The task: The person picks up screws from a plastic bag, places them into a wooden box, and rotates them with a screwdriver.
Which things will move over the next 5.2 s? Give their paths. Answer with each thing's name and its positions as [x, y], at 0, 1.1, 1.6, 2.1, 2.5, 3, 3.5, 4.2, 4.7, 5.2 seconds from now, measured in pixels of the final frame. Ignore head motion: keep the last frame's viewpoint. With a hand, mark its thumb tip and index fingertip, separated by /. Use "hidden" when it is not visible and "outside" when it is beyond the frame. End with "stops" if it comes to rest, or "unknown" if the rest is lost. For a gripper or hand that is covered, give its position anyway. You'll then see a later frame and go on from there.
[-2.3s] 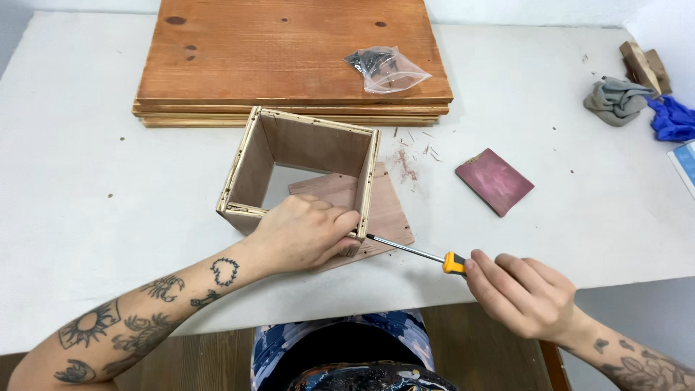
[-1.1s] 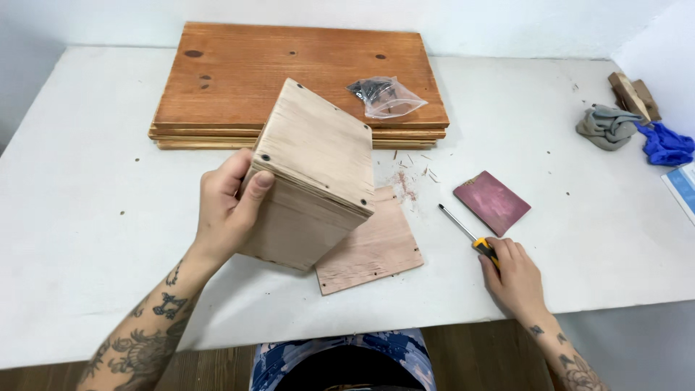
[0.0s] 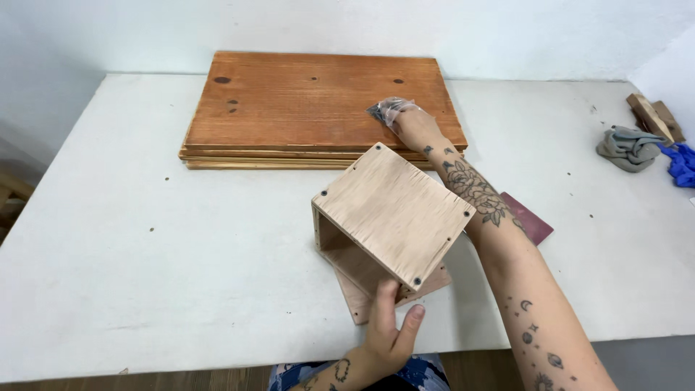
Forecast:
black screw: hidden hidden [486, 223] hidden hidden hidden hidden [458, 223] [454, 229] [447, 239]
black screw: hidden hidden hidden hidden [389, 203] [369, 179] [353, 160] [351, 163] [353, 169] hidden
left hand: [418, 306]/[412, 281] [337, 291]/[333, 269] [387, 244]/[408, 230] [462, 237]/[472, 228] [401, 182]/[399, 168] [356, 157]/[359, 149] [353, 154]/[359, 149] [351, 150]/[356, 149] [350, 167]/[351, 162] [352, 168]/[348, 160]
right hand: [387, 117]/[379, 111] [399, 122]/[411, 131] [495, 231]/[495, 220] [462, 245]/[469, 243] [422, 226]/[445, 231] [402, 225]/[391, 205] [424, 217]/[396, 202] [466, 220]/[463, 213] [456, 224]/[458, 215] [441, 235]/[442, 227]

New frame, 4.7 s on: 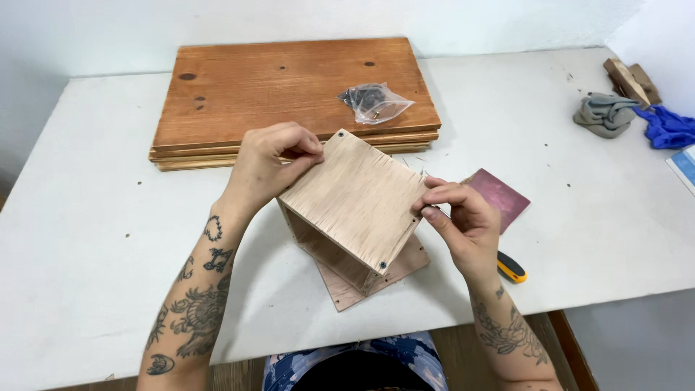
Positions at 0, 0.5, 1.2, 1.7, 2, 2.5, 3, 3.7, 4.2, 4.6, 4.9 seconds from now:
yellow and black screwdriver: [504, 263] [504, 263] [504, 263] [507, 241] [600, 223] [570, 201] [527, 194] hidden hidden [400, 156] [377, 150]
left hand: [318, 157]/[317, 152] [321, 158]/[316, 150] [318, 157]/[319, 143] [356, 195]/[355, 170] [419, 226]/[427, 206] [421, 226]/[419, 197] [420, 227]/[415, 197] [420, 229]/[424, 208] [426, 221]/[419, 217] [421, 217]/[416, 215] [422, 217]/[420, 213]
right hand: [421, 207]/[423, 198] [406, 219]/[407, 211] [441, 235]/[465, 195] [519, 255]/[523, 248] [586, 228]/[668, 182] [539, 159]/[634, 88] [518, 157]/[616, 58] [512, 145]/[540, 96] [485, 105]/[495, 58] [534, 77]/[518, 75] [498, 85]/[508, 67]

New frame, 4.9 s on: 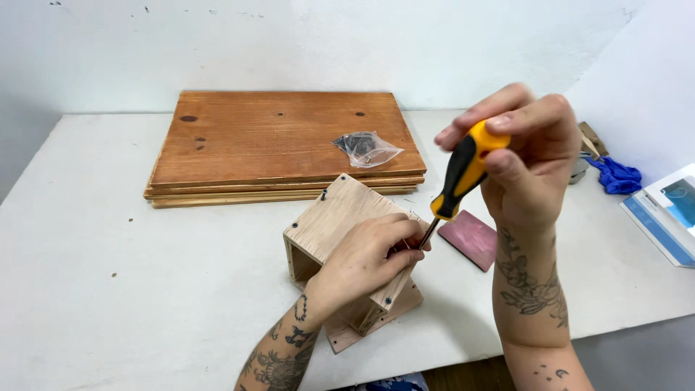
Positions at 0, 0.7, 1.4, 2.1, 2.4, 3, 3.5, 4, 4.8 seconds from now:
yellow and black screwdriver: [452, 195] [454, 190] [455, 198] [471, 206] [476, 205] [460, 211] [464, 209] [450, 209] [447, 209]
left hand: [422, 253]/[420, 250] [422, 253]/[420, 247] [424, 253]/[422, 249] [421, 262]/[418, 254] [417, 262]/[421, 250] [412, 261]/[417, 237] [406, 259]/[411, 236] stops
right hand: [494, 145]/[500, 132] [533, 133]/[483, 117] [511, 146]/[501, 130] [541, 153]/[516, 161] [544, 151]/[502, 147] [483, 183]/[483, 178] [519, 166]/[491, 165] [535, 149]/[522, 170] [489, 154]/[461, 167]

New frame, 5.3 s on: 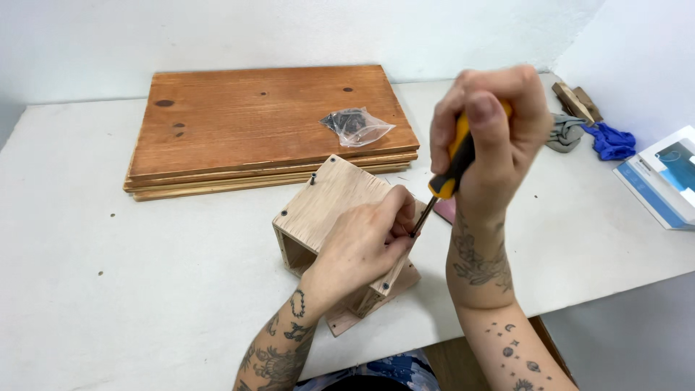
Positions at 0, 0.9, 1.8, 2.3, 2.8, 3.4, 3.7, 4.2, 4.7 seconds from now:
plywood box: [347, 232] [347, 232] [349, 232] [379, 235] stops
yellow and black screwdriver: [447, 179] [472, 195] [436, 176] [434, 244] [455, 237] [423, 235] [446, 232] [450, 228] [452, 166]
black screw: [413, 235] hidden [413, 238] [399, 273] stops
left hand: [402, 240]/[405, 221] [408, 237]/[414, 220] [406, 296]/[371, 265] [368, 291]/[368, 267] [373, 290]/[370, 275] [373, 290]/[369, 282] [371, 287]/[356, 260] [369, 286]/[355, 259] [363, 289]/[354, 261]
right hand: [483, 96]/[472, 113] [553, 193]/[518, 226] [433, 98]/[422, 104] [513, 175]/[495, 186] [539, 193]/[560, 205] [516, 171]/[502, 186] [556, 182]/[543, 191] [559, 195]/[527, 188] [547, 84]/[501, 86]

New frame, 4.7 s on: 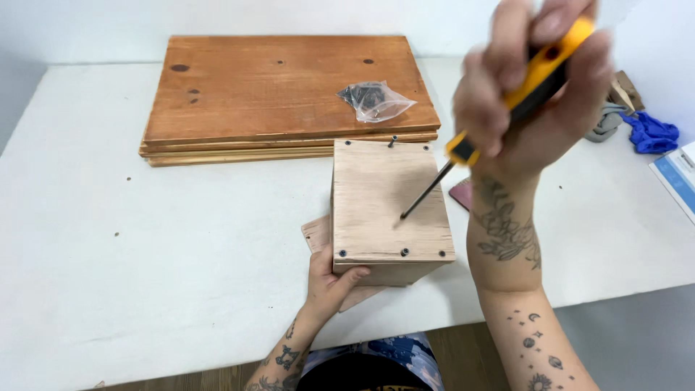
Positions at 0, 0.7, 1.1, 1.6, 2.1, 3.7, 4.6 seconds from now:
yellow and black screwdriver: [469, 143] [450, 54] [445, 53] [424, 56] [428, 47] [433, 39] [436, 55]
black screw: [392, 141] [396, 137] [398, 134] [397, 134] [414, 139] [424, 137] [429, 142]
left hand: [366, 268]/[359, 239] [391, 153]/[394, 127] [400, 143]/[394, 137] [398, 148]/[395, 135] [442, 52]/[420, 34] [455, 61]/[448, 32] [442, 78]/[458, 50]
right hand: [593, 48]/[537, 51] outside/[468, 4] outside/[455, 8] outside outside outside outside

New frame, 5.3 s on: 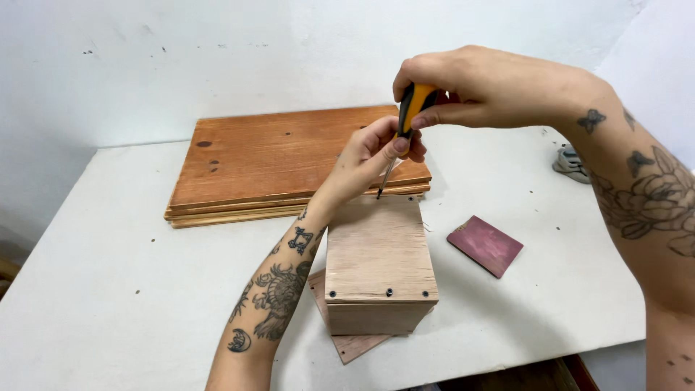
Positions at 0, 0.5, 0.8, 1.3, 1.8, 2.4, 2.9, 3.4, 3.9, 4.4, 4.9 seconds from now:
plywood box: [379, 266] [379, 266] [376, 264] [356, 249] [312, 260] [323, 264] [325, 270] [337, 277] [335, 277] [330, 271] [333, 260]
yellow and black screwdriver: [403, 133] [398, 137] [414, 142] [455, 175] [465, 267] [474, 284] [475, 293] [486, 311] [483, 317] [483, 314] [478, 301]
black screw: [379, 194] [377, 195] [378, 196] [347, 178] [380, 245] [394, 257] [394, 266] [404, 280] [399, 290] [404, 282] [409, 250]
left hand: [404, 138]/[415, 137] [356, 165]/[366, 152] [348, 234]/[347, 208] [302, 196]/[309, 195] [344, 261]/[362, 253] [335, 212]/[317, 196] [342, 220]/[313, 219] [367, 221]/[331, 218] [361, 232]/[340, 216] [319, 233]/[314, 210] [322, 226]/[316, 203]
right hand: [412, 123]/[404, 101] [386, 100]/[417, 91] [436, 138]/[428, 122] [492, 184]/[491, 154] [488, 274]/[485, 261] [488, 285]/[492, 285] [491, 293]/[495, 300] [500, 314]/[504, 319] [499, 323]/[504, 320] [490, 323]/[499, 322] [487, 343]/[494, 323]

